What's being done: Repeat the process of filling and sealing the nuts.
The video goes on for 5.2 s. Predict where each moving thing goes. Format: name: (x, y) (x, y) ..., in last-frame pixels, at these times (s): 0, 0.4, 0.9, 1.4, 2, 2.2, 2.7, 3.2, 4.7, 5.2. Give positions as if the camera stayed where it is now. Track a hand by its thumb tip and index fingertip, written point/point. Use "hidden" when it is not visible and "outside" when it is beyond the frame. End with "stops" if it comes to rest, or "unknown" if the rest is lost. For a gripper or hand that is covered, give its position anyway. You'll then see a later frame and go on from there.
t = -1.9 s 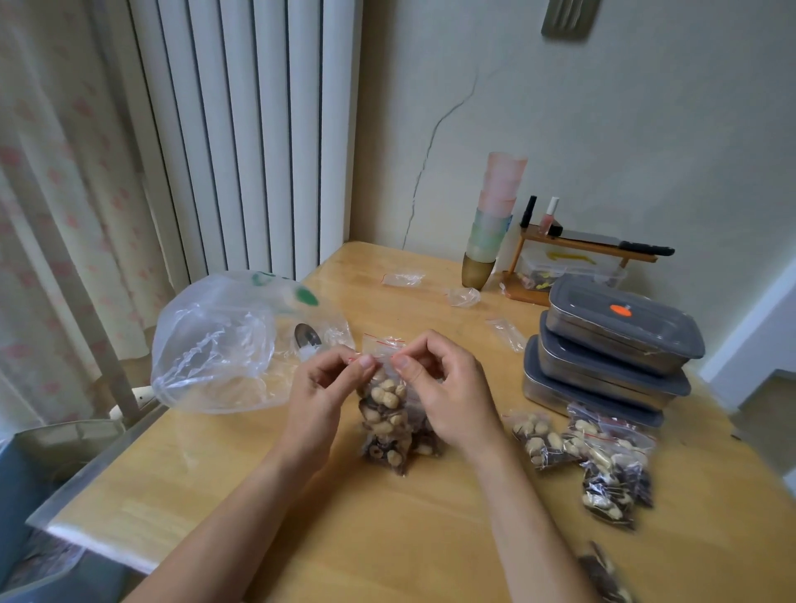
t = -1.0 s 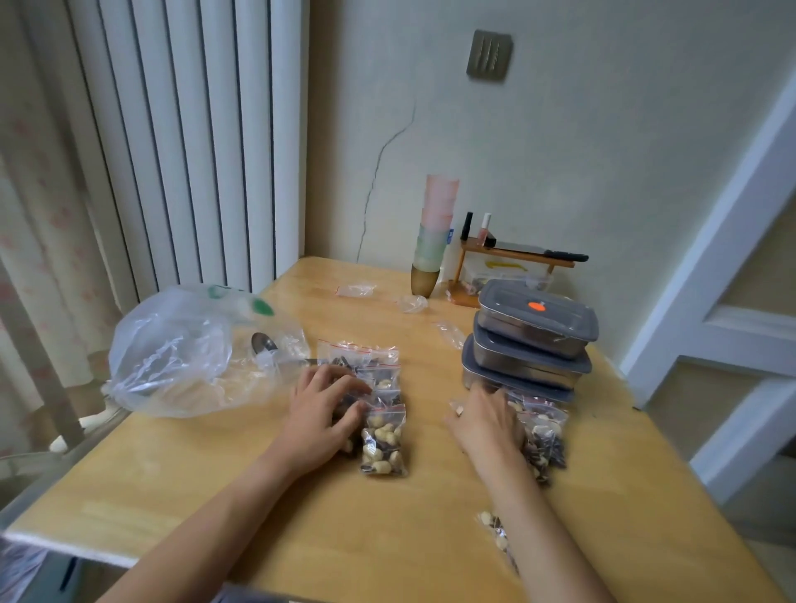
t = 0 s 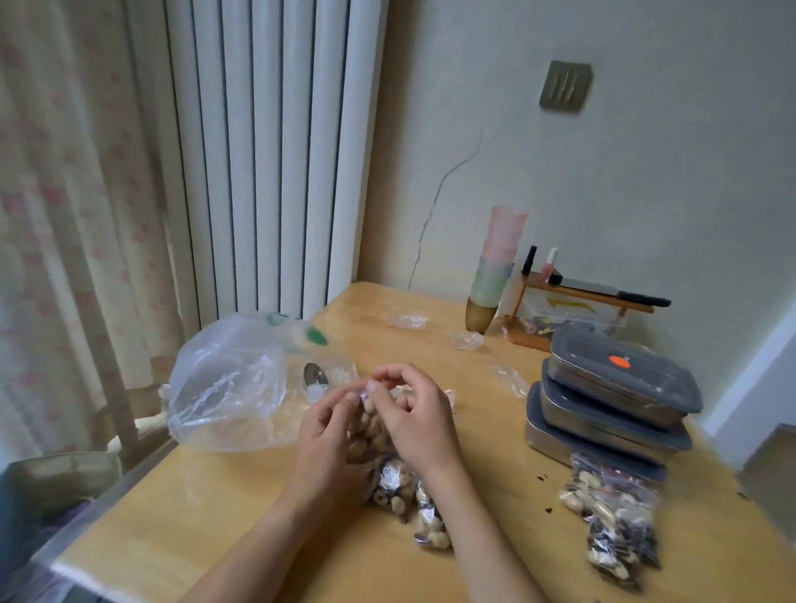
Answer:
left hand: (356, 396)/(381, 389) (348, 385)/(374, 398) (375, 398)/(382, 401) (383, 400)/(387, 405) (365, 392)/(377, 396) (365, 393)/(377, 397) (350, 382)/(375, 411) (374, 399)/(381, 402) (377, 401)/(379, 411) (378, 400)/(377, 408)
right hand: (373, 383)/(374, 375) (372, 394)/(375, 400) (385, 392)/(385, 394) (386, 400)/(388, 409) (383, 396)/(382, 402) (383, 394)/(382, 404) (387, 396)/(385, 402) (389, 396)/(388, 410) stops

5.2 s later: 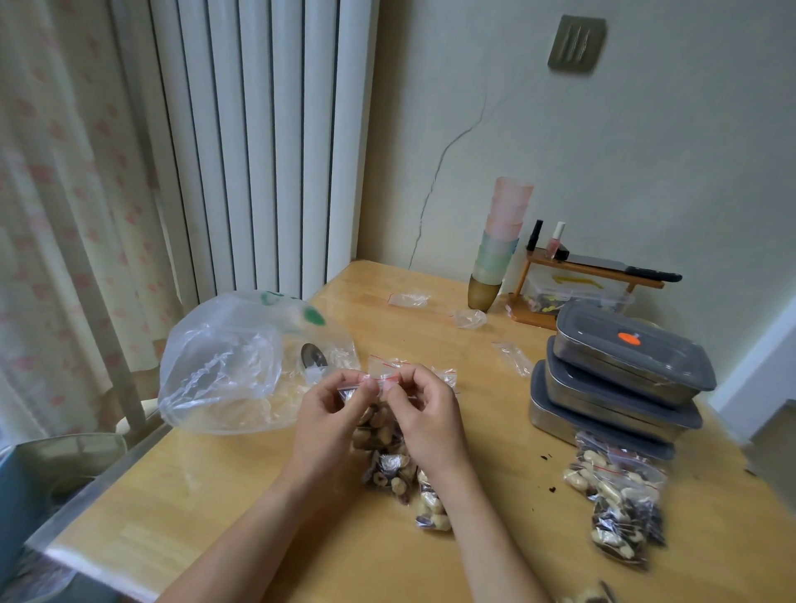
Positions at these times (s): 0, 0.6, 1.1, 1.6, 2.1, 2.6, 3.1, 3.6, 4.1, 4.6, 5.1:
small zip bag of nuts and seeds: (376, 420) (377, 419) (376, 418) (376, 421) (376, 419) (375, 418) (375, 418) (375, 418) (375, 420) (376, 421) (386, 456)
left hand: (376, 381)/(375, 389) (378, 380)/(378, 389) (372, 382)/(375, 392) (376, 383)/(382, 388) (373, 382)/(376, 387) (375, 384)/(372, 393) (373, 383)/(371, 392) (371, 383)/(370, 392) (373, 385)/(371, 391) (372, 380)/(369, 392) (380, 407)/(371, 418)
right hand: (386, 381)/(386, 394) (388, 382)/(385, 388) (386, 380)/(383, 387) (385, 383)/(384, 388) (386, 380)/(384, 383) (381, 382)/(379, 386) (382, 382)/(381, 386) (382, 383)/(380, 391) (385, 385)/(385, 392) (383, 383)/(383, 394) (386, 408)/(390, 417)

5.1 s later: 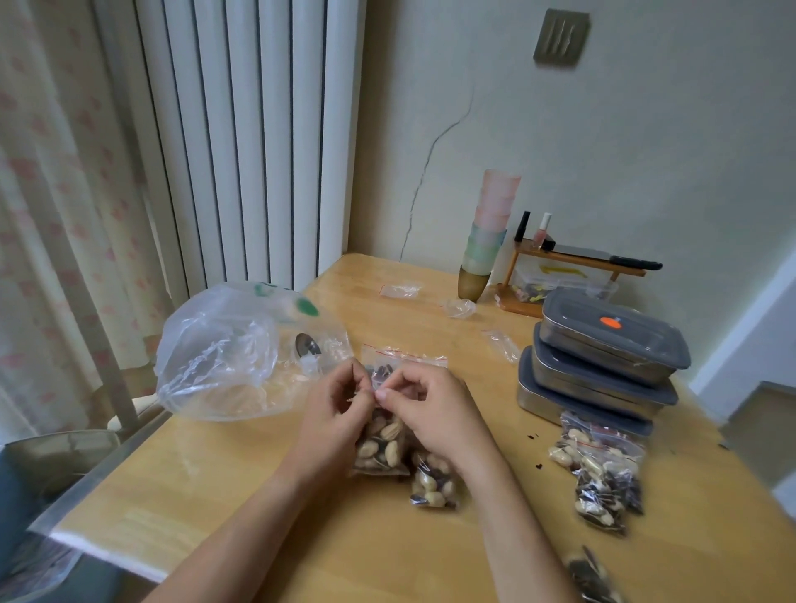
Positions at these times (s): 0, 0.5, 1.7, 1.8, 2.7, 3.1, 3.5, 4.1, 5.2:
small zip bag of nuts and seeds: (381, 438) (390, 478) stops
small zip bag of mostly dark seeds: (601, 500) (601, 500) (390, 404) (384, 402) (366, 399) (362, 397) (368, 402) stops
left hand: (374, 390)/(366, 401) (392, 428)/(394, 433) (376, 375)/(389, 388) (373, 375)/(382, 385) (359, 357)/(363, 377) (341, 347)/(355, 380) (375, 371)/(376, 373) (373, 370)/(375, 375) (368, 369)/(372, 374)
right hand: (381, 391)/(384, 400) (442, 410)/(438, 418) (394, 380)/(391, 361) (389, 376)/(392, 354) (376, 364)/(376, 374) (368, 368)/(371, 385) (380, 364)/(374, 375) (376, 369)/(373, 371) (376, 371)/(372, 375)

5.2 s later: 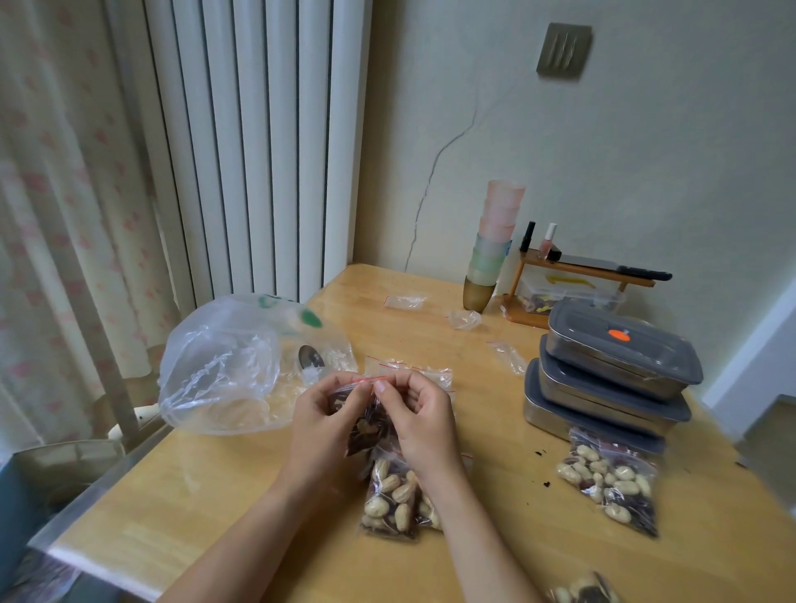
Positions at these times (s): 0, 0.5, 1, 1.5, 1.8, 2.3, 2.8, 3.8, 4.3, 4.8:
small zip bag of mostly dark seeds: (367, 419) (368, 419) (368, 420) (371, 420) (371, 417) (369, 418) (376, 414) (371, 416) (370, 410) (393, 429)
left hand: (369, 383)/(374, 389) (365, 378)/(371, 387) (368, 382)/(369, 390) (372, 382)/(370, 390) (372, 385)/(378, 389) (367, 387)/(371, 391) (366, 384)/(369, 390) (367, 387)/(369, 392) (348, 372)/(365, 386) (373, 375)/(378, 391)
right hand: (378, 385)/(374, 389) (381, 382)/(377, 387) (379, 384)/(374, 389) (381, 387)/(386, 399) (385, 382)/(387, 392) (375, 385)/(373, 387) (388, 382)/(389, 389) (379, 386)/(379, 391) (380, 382)/(387, 398) (397, 384)/(401, 393)

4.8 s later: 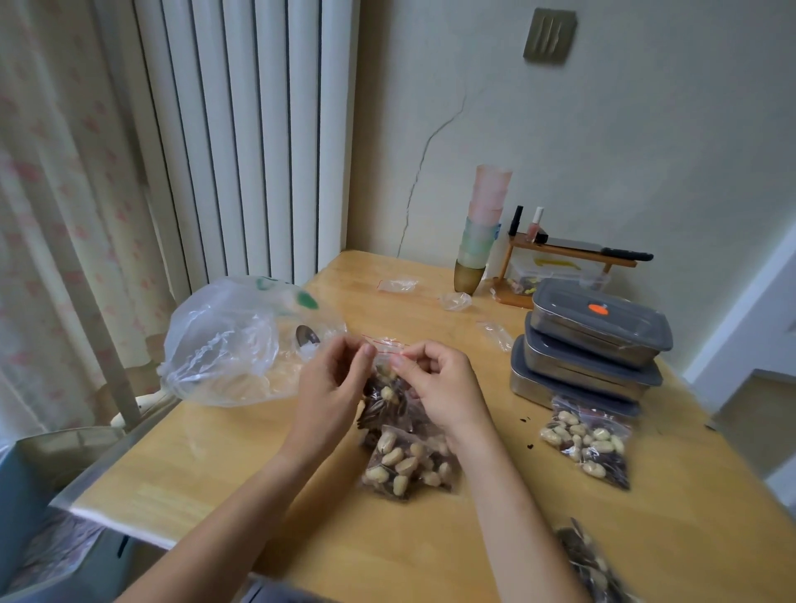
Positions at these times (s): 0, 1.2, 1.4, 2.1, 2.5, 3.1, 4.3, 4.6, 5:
small zip bag of mostly dark seeds: (387, 395) (447, 481) (449, 478) (452, 482) hidden hidden (450, 498) stops
small zip bag of nuts and seeds: (590, 566) (590, 566) (590, 566) (572, 576) (578, 582) (535, 484) (532, 460) (537, 458) (530, 451)
left hand: (368, 346)/(372, 361) (464, 473)/(461, 445) (460, 471)/(458, 449) (461, 456)/(460, 438) (567, 564)/(584, 528) (558, 451)/(556, 453) (547, 435)/(552, 415) (538, 443)/(539, 402) (529, 420)/(532, 418)
right hand: (390, 355)/(394, 363) (471, 442)/(479, 440) (516, 467)/(542, 451) (527, 560)/(548, 522) outside/(608, 577) (561, 467)/(573, 433) (560, 431)/(556, 435) (559, 430)/(553, 428) (556, 418)/(559, 406)

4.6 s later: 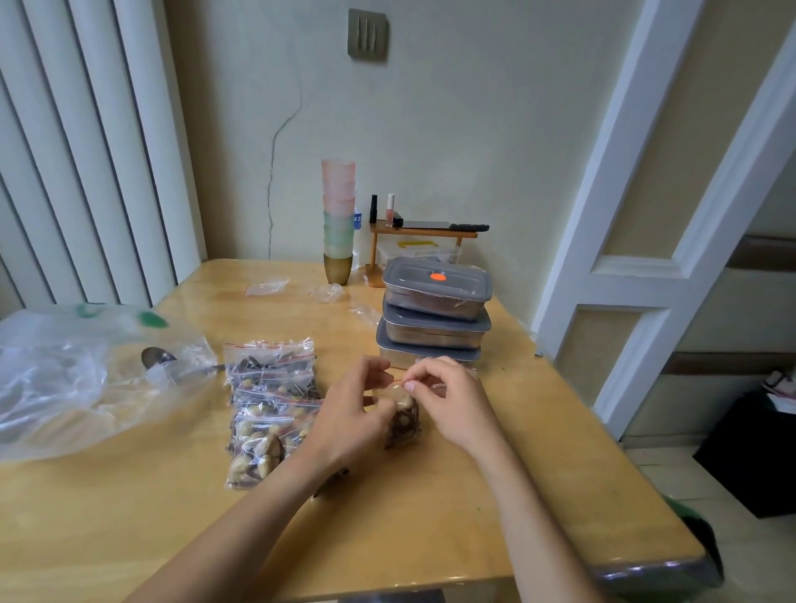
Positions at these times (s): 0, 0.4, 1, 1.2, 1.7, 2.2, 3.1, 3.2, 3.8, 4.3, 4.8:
small zip bag of nuts and seeds: (399, 414) (393, 409) (378, 392) (377, 391) (372, 392) (373, 387) (373, 388) (372, 389) (376, 388) (326, 406) (328, 414)
left hand: (389, 400)/(390, 365) (384, 383)/(385, 381) (380, 367)/(374, 378) (377, 366)/(373, 378) (372, 371)/(367, 379) (369, 360)/(371, 368) (367, 368)/(365, 376) (369, 367)/(366, 376) (362, 370)/(360, 376) (315, 372)/(312, 370) (326, 374)/(327, 366)
right hand: (410, 385)/(404, 385) (406, 375)/(407, 364) (384, 367)/(380, 372) (384, 368)/(382, 373) (377, 367)/(375, 372) (382, 363)/(379, 366) (381, 364)/(378, 367) (378, 366)/(375, 370) (380, 364)/(383, 371) (425, 370)/(428, 358) (440, 366)/(453, 370)

